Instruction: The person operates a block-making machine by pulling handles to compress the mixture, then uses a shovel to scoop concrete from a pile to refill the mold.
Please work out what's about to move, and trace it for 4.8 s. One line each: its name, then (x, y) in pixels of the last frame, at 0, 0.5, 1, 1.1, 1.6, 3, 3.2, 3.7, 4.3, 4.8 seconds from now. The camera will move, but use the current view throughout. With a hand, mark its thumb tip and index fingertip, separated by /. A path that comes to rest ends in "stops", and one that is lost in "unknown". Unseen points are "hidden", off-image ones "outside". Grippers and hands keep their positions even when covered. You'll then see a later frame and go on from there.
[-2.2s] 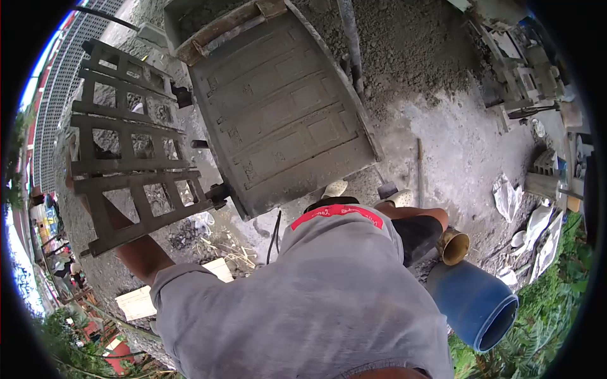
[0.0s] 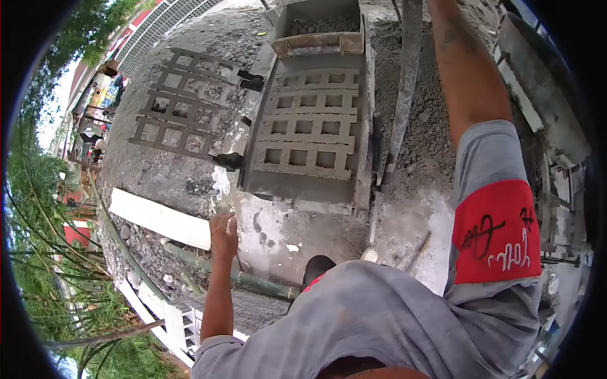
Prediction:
long metal lever handle: hidden hidden hidden (387, 367) (359, 335) (365, 279) (365, 279) (365, 279) (365, 279) hidden

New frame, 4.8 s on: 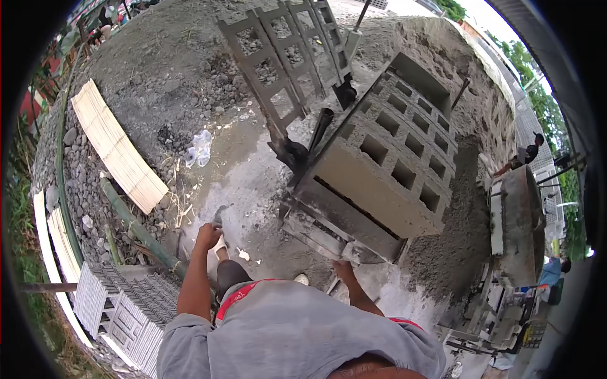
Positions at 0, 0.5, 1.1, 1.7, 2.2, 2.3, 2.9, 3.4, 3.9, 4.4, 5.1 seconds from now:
metal shovel with D-handle: (452, 108) (452, 108) (452, 108) (452, 108) (452, 108) (452, 108) (452, 108) (452, 108) (433, 96) (413, 70) (404, 86)
left hand: (220, 230)/(220, 227) (139, 121)/(140, 117) (122, 190)/(124, 195) (209, 72)/(208, 74) (286, 40)/(285, 42) (291, 42)/(290, 43) (372, 44)/(372, 45) (439, 53)/(443, 55) (436, 63)/(437, 64) (411, 38)/(411, 37) (406, 55)/(406, 55)
right hand: (331, 260)/(331, 267) (156, 123)/(142, 139) (230, 74)/(225, 78) (307, 68)/(305, 72) (316, 106)/(314, 107) (333, 92)/(330, 94) (420, 61)/(419, 66) (469, 77)/(472, 83) (442, 84)/(438, 84) (420, 75)/(418, 74) (408, 93)/(407, 92)

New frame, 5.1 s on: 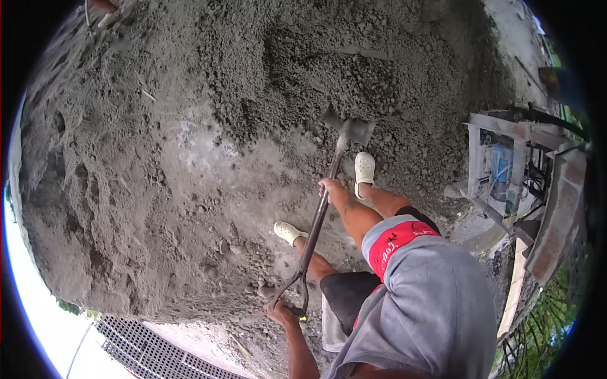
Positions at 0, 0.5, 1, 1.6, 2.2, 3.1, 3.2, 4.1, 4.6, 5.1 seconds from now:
metal shovel with D-handle: (323, 204) (381, 148) (453, 100) (293, 281) (340, 213) hidden hidden (232, 234) (306, 126) (381, 109)
left hand: (281, 300)/(281, 300) (292, 324)/(289, 320) (315, 373)/(308, 373) (270, 363)/(270, 364) (312, 308)/(308, 306) unknown
right hand: (320, 182)/(322, 185) (421, 162)/(424, 171) unknown

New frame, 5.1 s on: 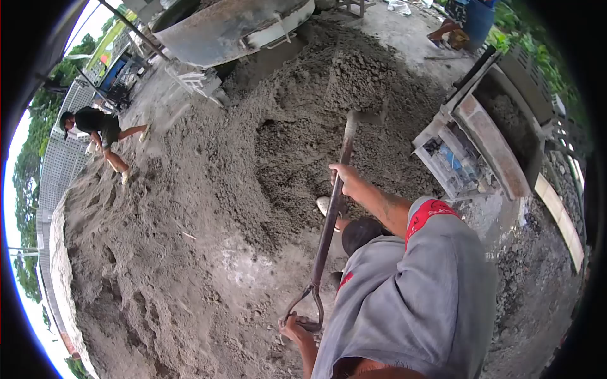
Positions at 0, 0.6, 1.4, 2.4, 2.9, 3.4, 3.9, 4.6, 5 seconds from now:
metal shovel with D-handle: (338, 189) (529, 110) (330, 299) (376, 181) (543, 119) (573, 215) (453, 274) (406, 206) (391, 208)
right hand: (331, 165)/(334, 169) (501, 65)/(497, 65) (318, 300)/(321, 302) (363, 173)/(368, 174) (517, 91)/(507, 86) (552, 149)/(551, 157) (430, 265)/(434, 267) (396, 211)/(398, 223) (393, 226)/(396, 225)

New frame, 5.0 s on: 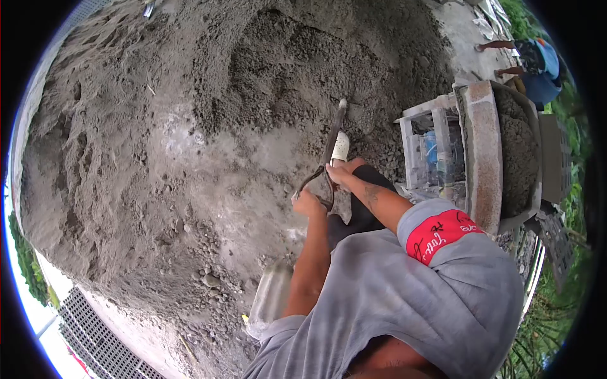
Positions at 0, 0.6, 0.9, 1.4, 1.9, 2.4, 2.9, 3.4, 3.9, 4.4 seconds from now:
metal shovel with D-handle: (334, 137) (326, 140) (327, 144) (363, 126) hidden (522, 320) (366, 296) (364, 233) (348, 220) (367, 222)
left hand: (307, 188)/(305, 189) (292, 210)/(292, 212) (286, 244)/(285, 246) (244, 279)/(243, 277) unknown
right hand: (327, 161)/(332, 164) (324, 125)/(326, 128) (321, 135)/(323, 137) (356, 100)/(357, 108) (582, 170)/(577, 156) (544, 273)/(538, 268) (354, 295)/(360, 299) (359, 234)/(361, 239) (357, 206)/(362, 208) (359, 217)/(361, 219)

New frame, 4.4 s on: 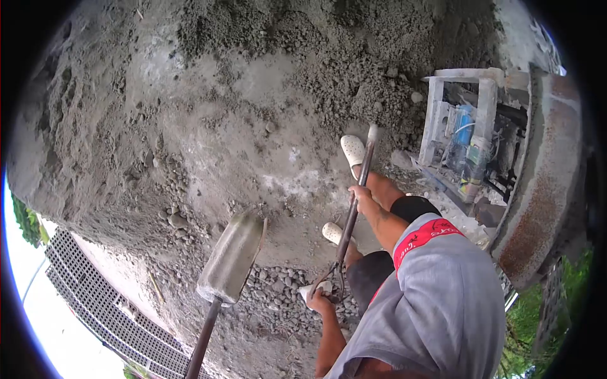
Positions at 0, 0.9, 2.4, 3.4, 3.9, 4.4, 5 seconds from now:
metal shovel with D-handle: (358, 194) hidden (335, 256) (361, 217) (370, 334) hidden outside

